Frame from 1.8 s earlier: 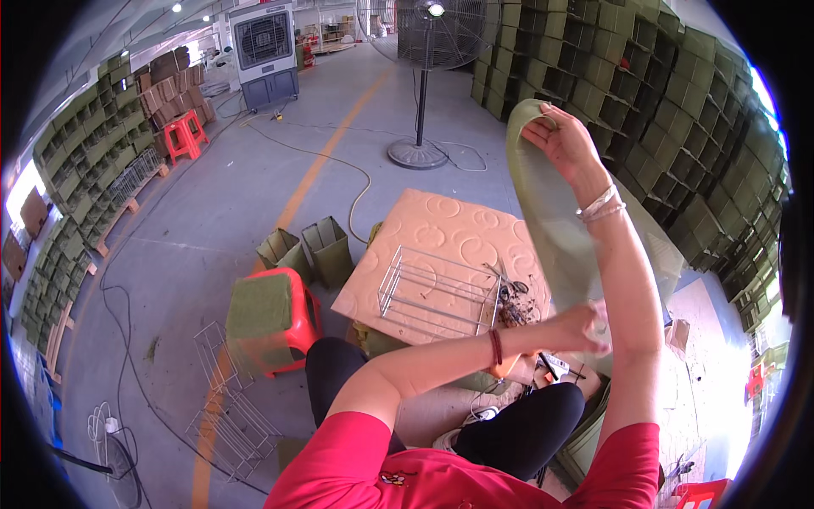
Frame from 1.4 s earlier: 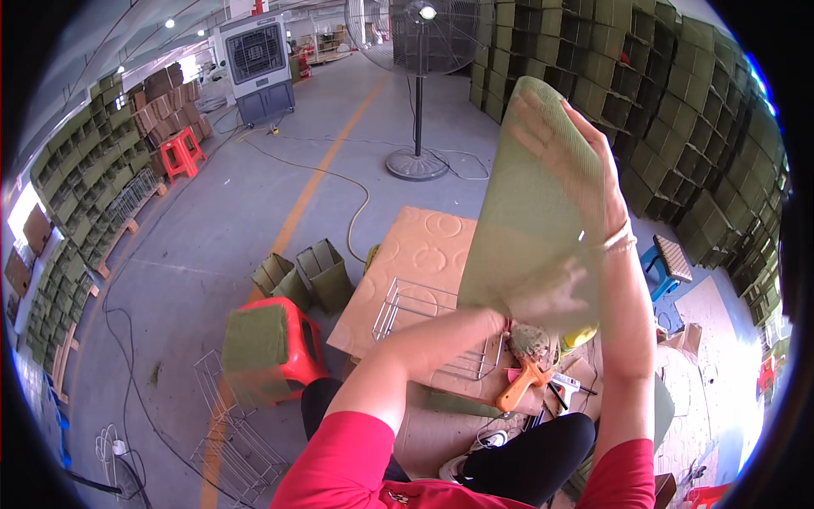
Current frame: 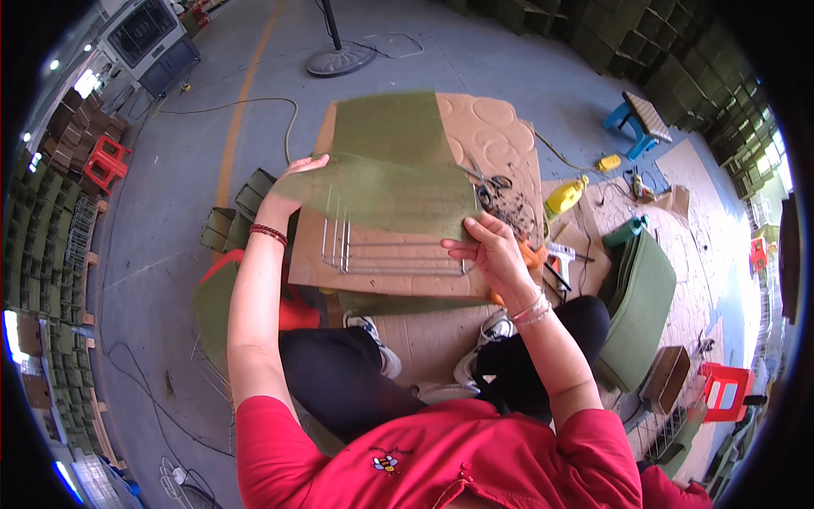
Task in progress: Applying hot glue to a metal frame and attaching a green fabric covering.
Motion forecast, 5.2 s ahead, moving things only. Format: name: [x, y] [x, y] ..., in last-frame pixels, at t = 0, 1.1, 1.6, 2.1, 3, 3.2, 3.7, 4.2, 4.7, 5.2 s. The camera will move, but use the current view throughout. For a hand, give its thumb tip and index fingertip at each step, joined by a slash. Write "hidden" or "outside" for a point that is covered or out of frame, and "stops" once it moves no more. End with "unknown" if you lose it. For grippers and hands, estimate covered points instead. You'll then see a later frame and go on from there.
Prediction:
green mesh fabric sheet: [385, 172] [395, 204] [393, 205] [391, 189] [386, 209] [388, 208] [391, 211] [392, 213] [391, 216] [397, 217]
left hand: [324, 156]/[331, 163] [326, 207]/[334, 206] [319, 209]/[325, 207] [320, 211]/[321, 217] [321, 240]/[310, 265] [316, 237]/[306, 263] [318, 235]/[320, 254] [311, 237]/[315, 248] [378, 303]/[373, 260] [353, 293]/[366, 275]
right hand: [469, 219]/[459, 222] [490, 251]/[488, 265] [468, 160]/[459, 180] [461, 179]/[465, 161] [458, 180]/[454, 185] [466, 183]/[461, 192] [473, 190]/[469, 198] [476, 231]/[479, 239] [484, 236]/[486, 243] [505, 266]/[525, 270]

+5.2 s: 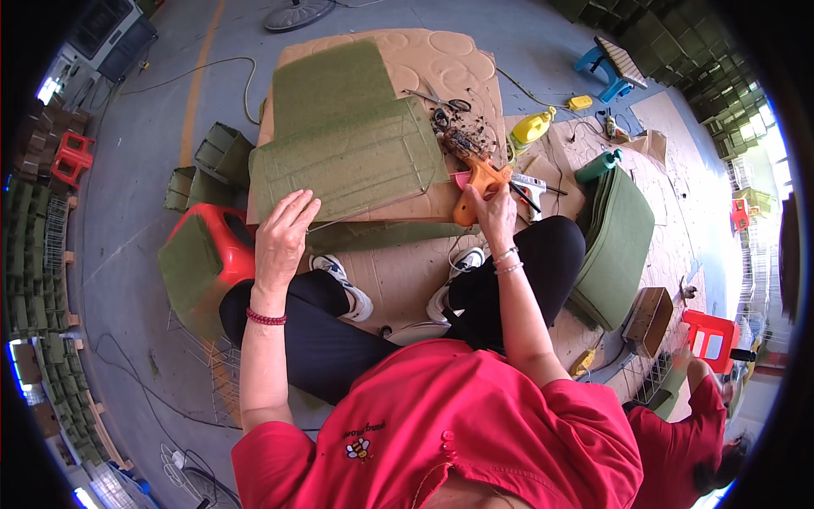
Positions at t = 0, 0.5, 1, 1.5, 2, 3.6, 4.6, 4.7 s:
orange hot glue gun: [481, 174] [476, 194] [476, 194] [476, 194] [476, 194] [481, 167] [529, 185] [522, 199]
left hand: [303, 221]/[315, 200] [313, 217]/[320, 200] [287, 172]/[266, 166] [289, 167]/[281, 168] [273, 179]/[263, 173] [331, 216]/[342, 173] [326, 197]/[337, 158] [327, 202]/[331, 169]
right hand: [467, 189]/[490, 193] [479, 156]/[487, 166] [439, 100]/[441, 108] [438, 106]/[438, 115] [425, 132]/[428, 143] [473, 182]/[489, 188] [518, 207]/[512, 179] [512, 227]/[504, 200]

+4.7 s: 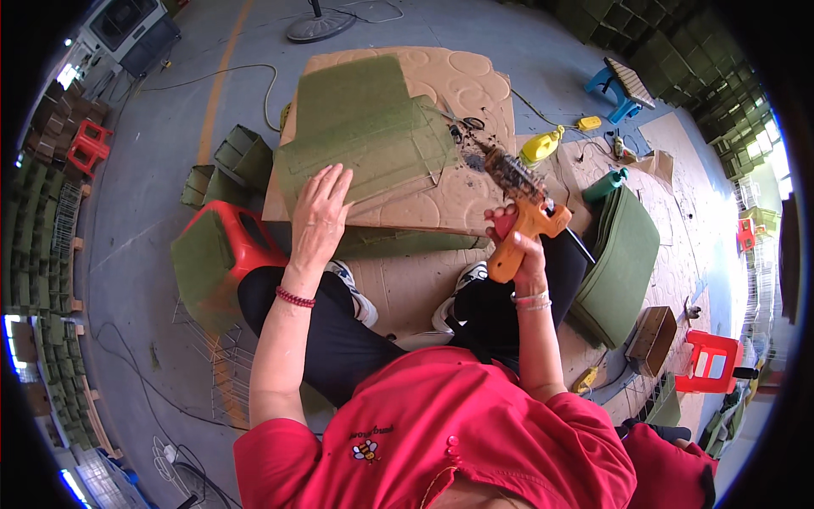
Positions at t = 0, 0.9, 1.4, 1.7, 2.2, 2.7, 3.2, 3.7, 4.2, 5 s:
green mesh fabric sheet: [361, 134] [344, 120] [345, 119] [345, 119] [345, 118] [344, 118] [343, 118] [344, 119] [345, 119] hidden
orange hot glue gun: [525, 207] [379, 251] [368, 249] [370, 248] [369, 248] [374, 244] [382, 243] [391, 241] [378, 242] [400, 238]
left hand: [341, 205]/[347, 173] [318, 169]/[318, 165] stops
right hand: [516, 234]/[509, 210] [365, 284]/[364, 273] [354, 279]/[351, 273] [358, 278]/[357, 270] [354, 278]/[353, 270] [362, 276]/[363, 267] [367, 273]/[368, 264] [378, 269]/[379, 260] [364, 275]/[367, 266] [384, 266]/[384, 256]

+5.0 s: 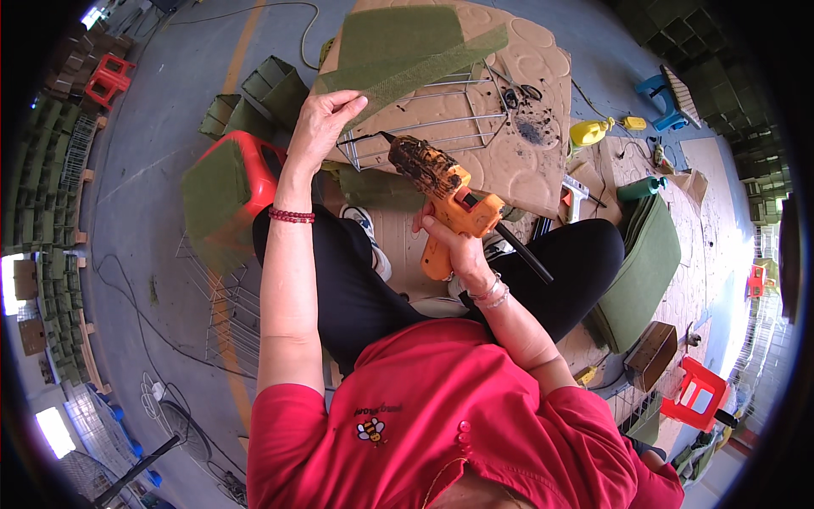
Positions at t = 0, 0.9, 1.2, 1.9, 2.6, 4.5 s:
orange hot glue gun: [446, 195] [440, 195] [448, 196] [450, 197] [457, 198] [482, 197]
right hand: [423, 221]/[424, 211] [416, 221]/[419, 209] [423, 220]/[426, 210] [425, 222]/[428, 211] [430, 220]/[434, 209] [454, 218]/[458, 203]

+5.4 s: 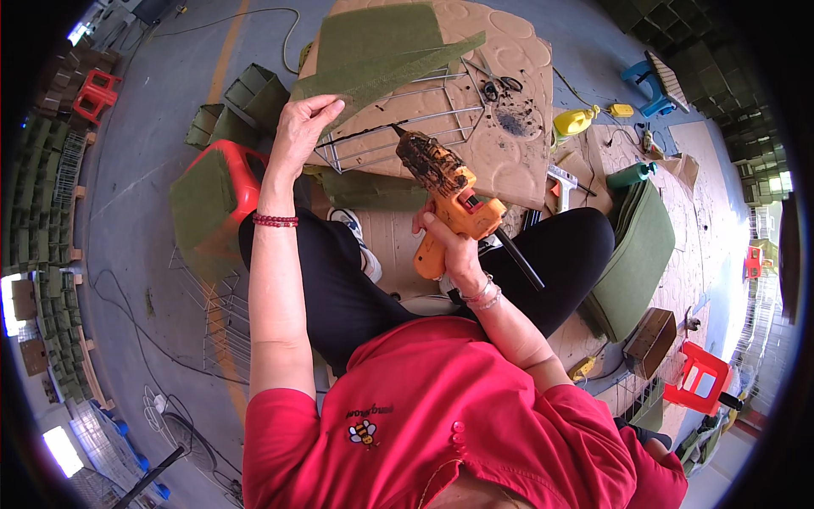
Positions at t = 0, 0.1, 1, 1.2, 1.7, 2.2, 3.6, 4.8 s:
orange hot glue gun: [449, 193] [456, 192] [477, 192] [480, 192] [465, 192] [485, 190] [500, 190] [514, 188]
right hand: [425, 217]/[430, 202] [428, 217]/[433, 202] [450, 210]/[453, 201] [452, 210]/[455, 200] [441, 213]/[445, 201] [459, 207]/[463, 197] [473, 203]/[476, 189] [484, 199]/[490, 185]

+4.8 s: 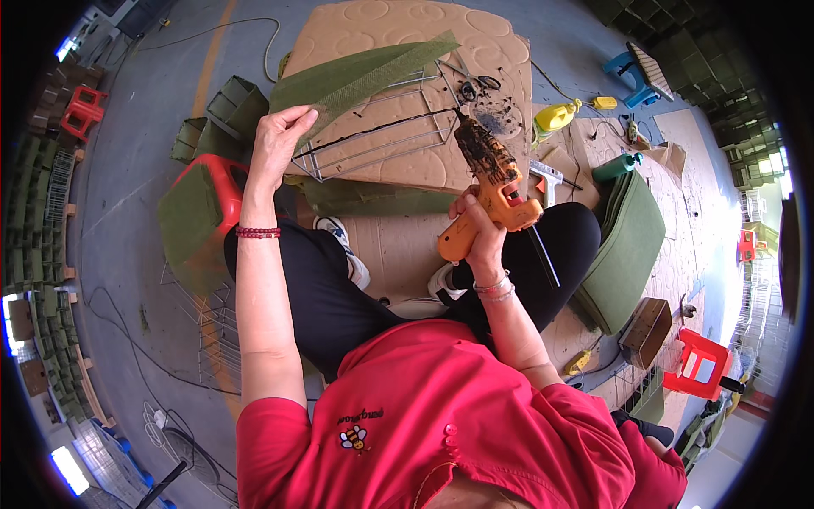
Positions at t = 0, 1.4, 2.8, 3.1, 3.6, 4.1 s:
orange hot glue gun: [495, 187] [499, 189] [399, 205] [367, 207] stops
right hand: [465, 200]/[470, 185] [471, 202]/[476, 188] [380, 235]/[378, 223] [351, 241]/[349, 228] stops

